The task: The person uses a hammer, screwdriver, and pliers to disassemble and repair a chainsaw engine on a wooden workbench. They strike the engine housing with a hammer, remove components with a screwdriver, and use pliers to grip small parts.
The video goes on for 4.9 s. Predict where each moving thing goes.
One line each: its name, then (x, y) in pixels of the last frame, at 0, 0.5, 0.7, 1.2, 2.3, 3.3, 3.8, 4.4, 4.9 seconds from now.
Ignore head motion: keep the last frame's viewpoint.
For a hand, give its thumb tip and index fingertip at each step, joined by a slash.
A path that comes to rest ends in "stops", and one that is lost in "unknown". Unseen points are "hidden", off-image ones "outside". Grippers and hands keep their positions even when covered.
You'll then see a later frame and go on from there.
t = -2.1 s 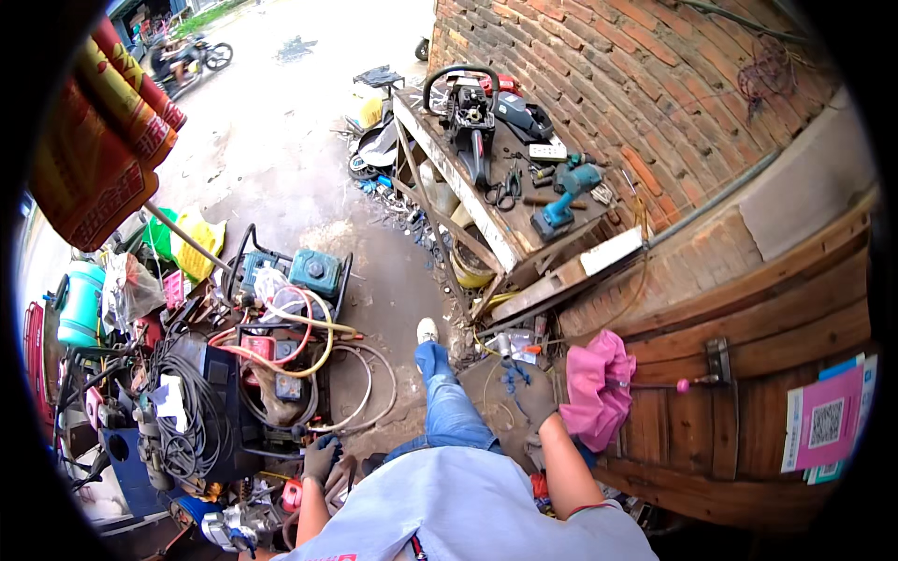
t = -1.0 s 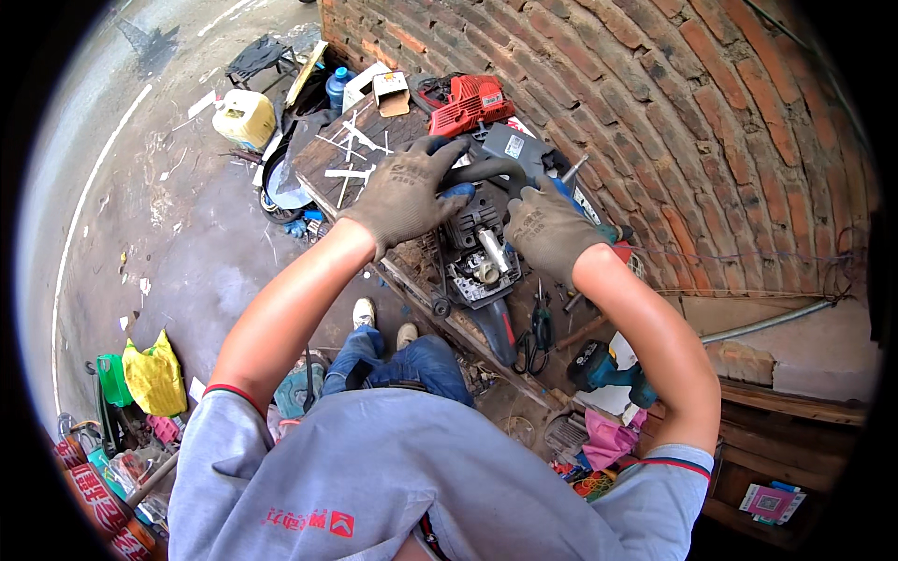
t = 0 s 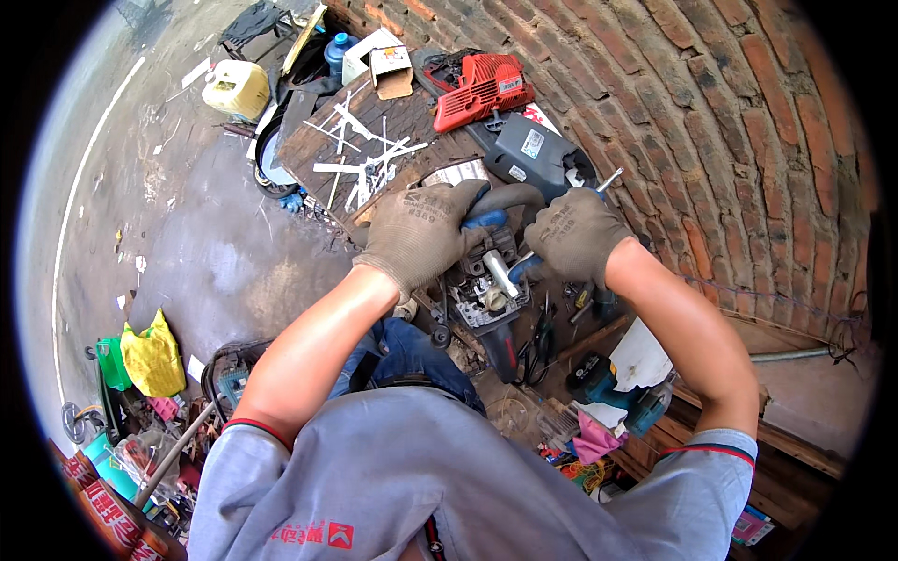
partly disassembled chainsaw: (480, 276) (482, 271) (473, 263) (467, 260) (423, 234) (410, 238) stops
T-handle socket wrench: (544, 245) (545, 241) (569, 247) (539, 211) (523, 216) stops
left hand: (494, 230)/(479, 190) (486, 225)/(480, 179) (475, 215)/(468, 170) (460, 208)/(456, 153) (425, 188)/(436, 157) (411, 182)/(418, 148) (415, 183)/(422, 149) (425, 196)/(426, 149) (416, 186)/(420, 150)
right hand: (539, 268)/(555, 248) (536, 272)/(553, 251) (571, 267)/(583, 245) (527, 208)/(519, 194) (487, 299)/(505, 268) (484, 301)/(499, 267) stops

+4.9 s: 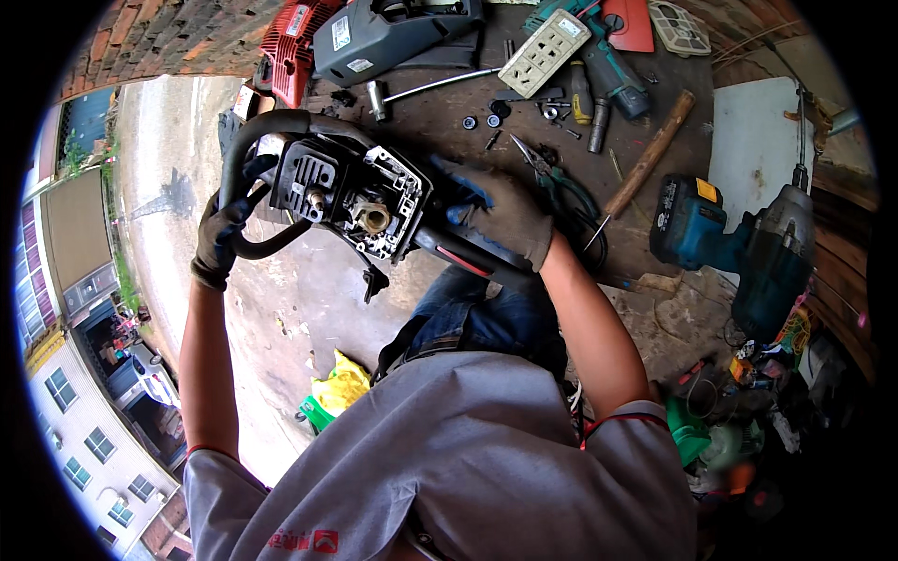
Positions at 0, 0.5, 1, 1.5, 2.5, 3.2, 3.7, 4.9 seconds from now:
partly disassembled chainsaw: (351, 202) (350, 201) (349, 201) (350, 201) (374, 201) (380, 197) (365, 193) (284, 218)
left hand: (238, 208)/(258, 161) (238, 204)/(258, 164) (235, 205)/(255, 159) (237, 191)/(257, 156) (233, 172)/(250, 150) (243, 186)/(251, 156) (279, 202)/(265, 158) (254, 224)/(218, 193)
right hand: (451, 213)/(437, 163) (450, 198)/(438, 156) (448, 204)/(434, 160) (452, 196)/(437, 154) (454, 177)/(447, 150) (464, 183)/(454, 148) (488, 193)/(489, 156) (398, 293)/(419, 261)

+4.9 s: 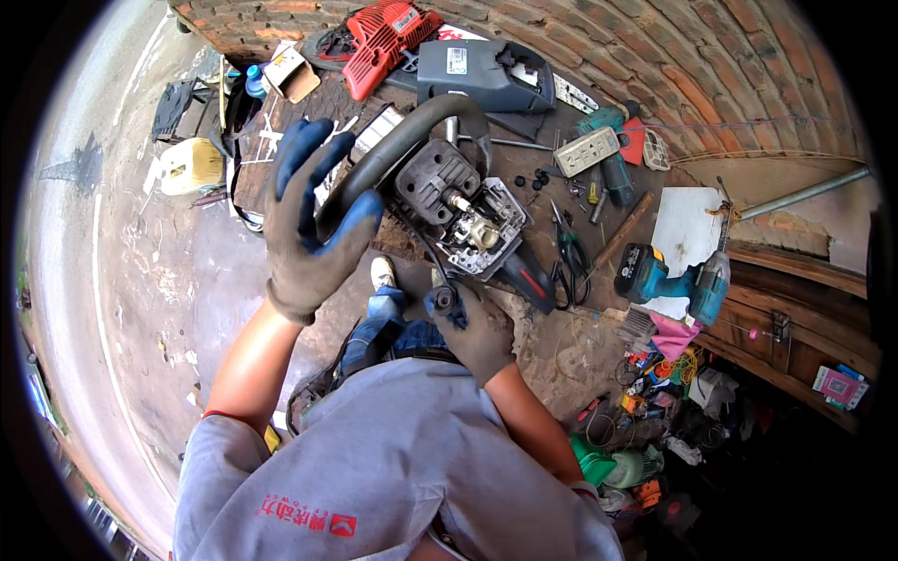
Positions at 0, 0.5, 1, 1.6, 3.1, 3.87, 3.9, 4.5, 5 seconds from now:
partly disassembled chainsaw: (456, 210) (456, 210) (456, 210) (456, 210) (453, 202) (430, 198) (431, 196) stops
left hand: (369, 199)/(345, 140) (388, 301)/(391, 262) (412, 301)/(416, 262) (408, 306)/(404, 264) (360, 197)/(362, 133) (387, 150)/(391, 129) (390, 144)/(392, 125) (386, 129)/(378, 105) (371, 211)/(354, 143)
right hand: (431, 313)/(449, 286) (441, 306)/(455, 283) (476, 248)/(494, 240) (482, 246)/(506, 234) (509, 277)/(527, 261) (528, 258)/(526, 246) (529, 254)/(526, 244) (537, 249)/(546, 228) (540, 254)/(564, 225)

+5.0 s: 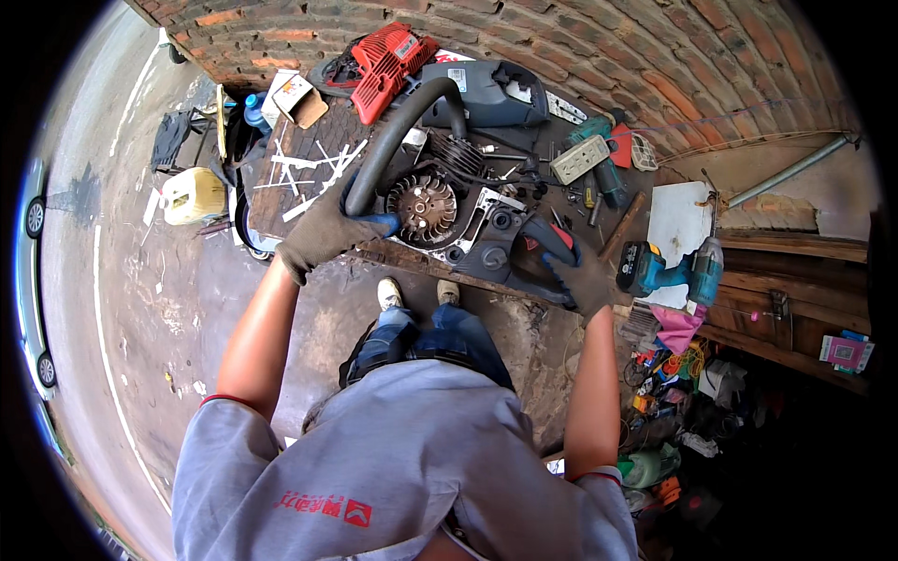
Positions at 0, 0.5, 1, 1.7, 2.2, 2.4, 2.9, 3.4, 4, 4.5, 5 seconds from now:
left hand: (391, 226)/(368, 164) (370, 205)/(360, 170) (380, 159)/(372, 128) (389, 169)/(380, 138) (400, 157)/(401, 132) (399, 148)/(406, 130) (379, 138)/(393, 131) (380, 145)/(384, 129) (391, 151)/(394, 132) (375, 154)/(374, 136) (381, 136)/(383, 119)
right hand: (545, 258)/(564, 231) (540, 255)/(555, 235) (542, 250)/(552, 240) (542, 256)/(563, 245) (486, 281)/(535, 204) (473, 281)/(535, 204) (465, 247)/(530, 200) (475, 257)/(530, 200) (470, 271)/(529, 209) (469, 263)/(528, 205) (473, 297)/(522, 199)

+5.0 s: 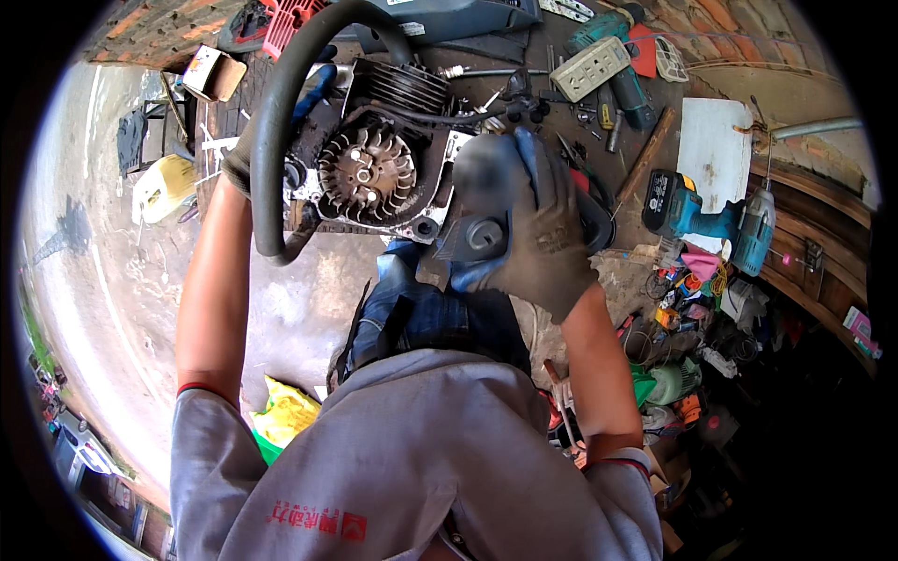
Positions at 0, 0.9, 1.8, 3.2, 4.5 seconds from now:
wooden-handled pick tool: (641, 161) (641, 161) (641, 161) (641, 161) (639, 259)
left hand: (308, 85)/(311, 60) (328, 84)/(333, 59) (332, 81)/(340, 58) (450, 246)/(426, 197) (485, 252)/(456, 202)
right hand: (460, 271)/(513, 139) (461, 261)/(500, 134) (461, 257)/(508, 143) (635, 181)/(660, 175) (542, 238)/(525, 186)

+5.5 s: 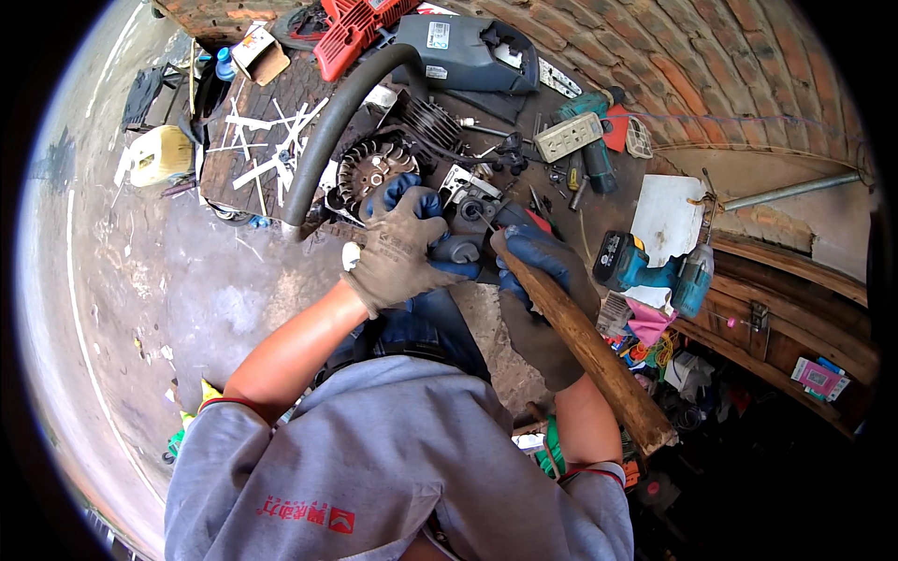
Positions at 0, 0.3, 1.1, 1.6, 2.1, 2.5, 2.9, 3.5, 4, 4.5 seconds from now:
partly disassembled chainsaw: (417, 180) (416, 180) (416, 180) (416, 179) (420, 176) (422, 177) (441, 194) (434, 193) stops
wooden-handled pick tool: (575, 331) (557, 321) (560, 343) (554, 324) (562, 320) (532, 348) (589, 320) (592, 343) (570, 339) (502, 366)
left hand: (460, 279)/(442, 239) (460, 279)/(444, 237) (461, 279)/(444, 234) (458, 280)/(445, 235) (457, 274)/(445, 231) (452, 270)/(451, 232) (477, 297)/(465, 257) (476, 296)/(458, 252) (467, 297)/(457, 250) (469, 294)/(454, 251)
right hand: (513, 276)/(520, 243) (490, 280)/(494, 232) (493, 294)/(511, 245) (490, 279)/(495, 234) (499, 265)/(500, 226) (487, 277)/(494, 233) (518, 269)/(526, 242) (523, 284)/(537, 250) (502, 281)/(523, 241) (470, 309)/(499, 267)

